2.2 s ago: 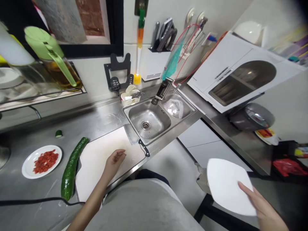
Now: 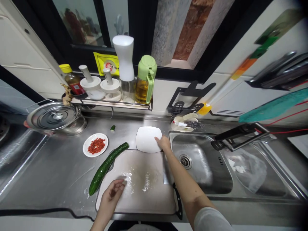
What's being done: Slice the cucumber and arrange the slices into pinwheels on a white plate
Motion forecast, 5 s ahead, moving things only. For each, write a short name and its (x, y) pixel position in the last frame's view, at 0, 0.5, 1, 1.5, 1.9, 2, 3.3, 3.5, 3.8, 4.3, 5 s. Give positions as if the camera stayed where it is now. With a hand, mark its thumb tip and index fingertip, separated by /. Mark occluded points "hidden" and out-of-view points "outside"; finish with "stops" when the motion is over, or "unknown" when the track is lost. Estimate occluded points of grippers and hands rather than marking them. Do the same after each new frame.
long green cucumber: (106, 166) (106, 166) (106, 166) (107, 160) (109, 162) (110, 164) (121, 182) (121, 182) (120, 183) (121, 183) (118, 182)
cleaver with black handle: (171, 182) (171, 182) (171, 182) (171, 179) (173, 181) (173, 181) (170, 183) (167, 184) (173, 183) (165, 184) (159, 181)
left hand: (123, 186)/(123, 181) (122, 182)/(122, 177) (126, 157)/(125, 151) (115, 161)/(113, 150) (115, 164)/(115, 152) (116, 166)/(116, 154) (127, 186)/(130, 172) (130, 186)/(130, 173) (131, 186)/(130, 173) (131, 185)/(132, 172) (129, 184)/(132, 172)
right hand: (156, 137)/(162, 138) (158, 137)/(164, 138) (174, 175)/(177, 174) (173, 189)/(176, 183) (173, 189)/(177, 185) (173, 189)/(177, 185) (170, 191)/(171, 189) (171, 192)/(170, 190) (173, 189)/(172, 187) (168, 191)/(167, 189) (164, 189)/(162, 186)

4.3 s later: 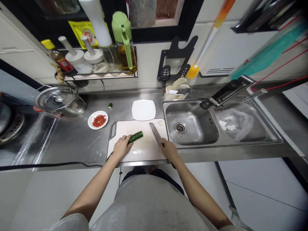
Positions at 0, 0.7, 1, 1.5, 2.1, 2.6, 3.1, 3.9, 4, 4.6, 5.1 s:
cleaver with black handle: (157, 136) (153, 135) (153, 135) (151, 135) (148, 135) (148, 136) (149, 135) (150, 134) stops
left hand: (132, 143)/(132, 135) (130, 142)/(132, 135) (130, 140)/(133, 135) (137, 139)/(139, 131) (139, 142)/(143, 134) stops
right hand: (162, 143)/(161, 143) (159, 143)/(158, 142) (159, 143)/(158, 143) (158, 143)/(158, 142) (157, 143)/(157, 142) (156, 146)/(156, 144) (157, 148)/(155, 146) (156, 147)/(154, 146) (156, 147)/(154, 145) (155, 146)/(153, 143) (155, 146)/(153, 143)

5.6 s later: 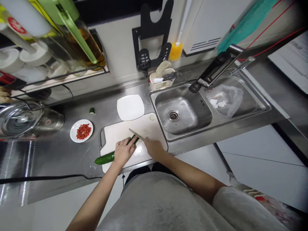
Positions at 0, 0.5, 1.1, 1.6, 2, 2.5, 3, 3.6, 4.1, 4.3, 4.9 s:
cleaver with black handle: (139, 135) (141, 135) (152, 136) (151, 140) (149, 136) (140, 140) (138, 141) stops
thin cucumber slice: hidden hidden (140, 136) (133, 129) stops
left hand: (133, 145)/(136, 137) (130, 147)/(133, 139) (140, 133)/(139, 132) (131, 128)/(132, 126) (130, 130)/(129, 128) (132, 144)/(134, 140) stops
right hand: (149, 143)/(147, 143) (151, 141)/(150, 140) (157, 138)/(151, 132) (164, 144)/(161, 137) (159, 144)/(159, 141) (149, 151)/(148, 149) (150, 152)/(147, 151) (149, 151)/(146, 149) stops

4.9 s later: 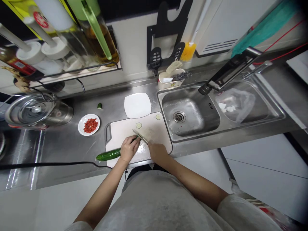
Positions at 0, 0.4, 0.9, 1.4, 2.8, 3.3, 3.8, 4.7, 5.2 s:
cleaver with black handle: (143, 138) (142, 137) (143, 137) (143, 136) (156, 144) (157, 144) (155, 144) (147, 138) (143, 140)
left hand: (138, 142)/(140, 139) (139, 142)/(140, 138) (139, 142)/(140, 138) (139, 142)/(140, 138) (141, 126)/(141, 124) (140, 126)/(139, 123) (136, 126)/(135, 123) (138, 141)/(139, 138) (138, 141)/(139, 139)
right hand: (153, 148)/(150, 146) (152, 147)/(150, 145) (152, 146)/(149, 145) (151, 145)/(150, 144) (169, 149)/(165, 141) (169, 149)/(166, 141) (168, 148)/(164, 141) (154, 147)/(154, 145) (154, 151)/(153, 149)

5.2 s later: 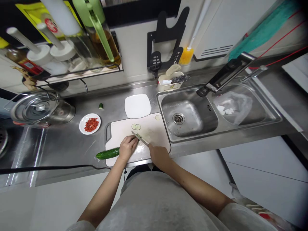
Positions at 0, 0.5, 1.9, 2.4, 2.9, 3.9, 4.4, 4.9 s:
cleaver with black handle: (142, 139) (142, 139) (142, 138) (142, 137) (142, 137) (153, 136) (154, 141) (156, 142)
thin cucumber slice: hidden hidden hidden hidden hidden (145, 133) (142, 133) (140, 128)
left hand: (137, 141)/(138, 138) (137, 140)/(138, 139) (138, 141)/(139, 139) (138, 141)/(139, 138) (138, 141)/(140, 138) (137, 131)/(137, 128) (140, 132)/(141, 132) (138, 127)/(139, 125)

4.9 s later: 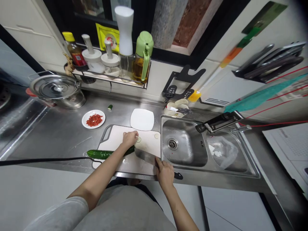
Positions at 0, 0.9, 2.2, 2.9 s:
cleaver with black handle: (149, 158) (150, 149) (139, 152) (137, 150)
left hand: (136, 137)/(138, 136) (132, 149)/(135, 147) (132, 151)/(134, 149) (132, 151)/(134, 150)
right hand: (160, 166)/(157, 157) (152, 157)/(152, 159) (145, 164)/(143, 163) (143, 165)/(141, 163)

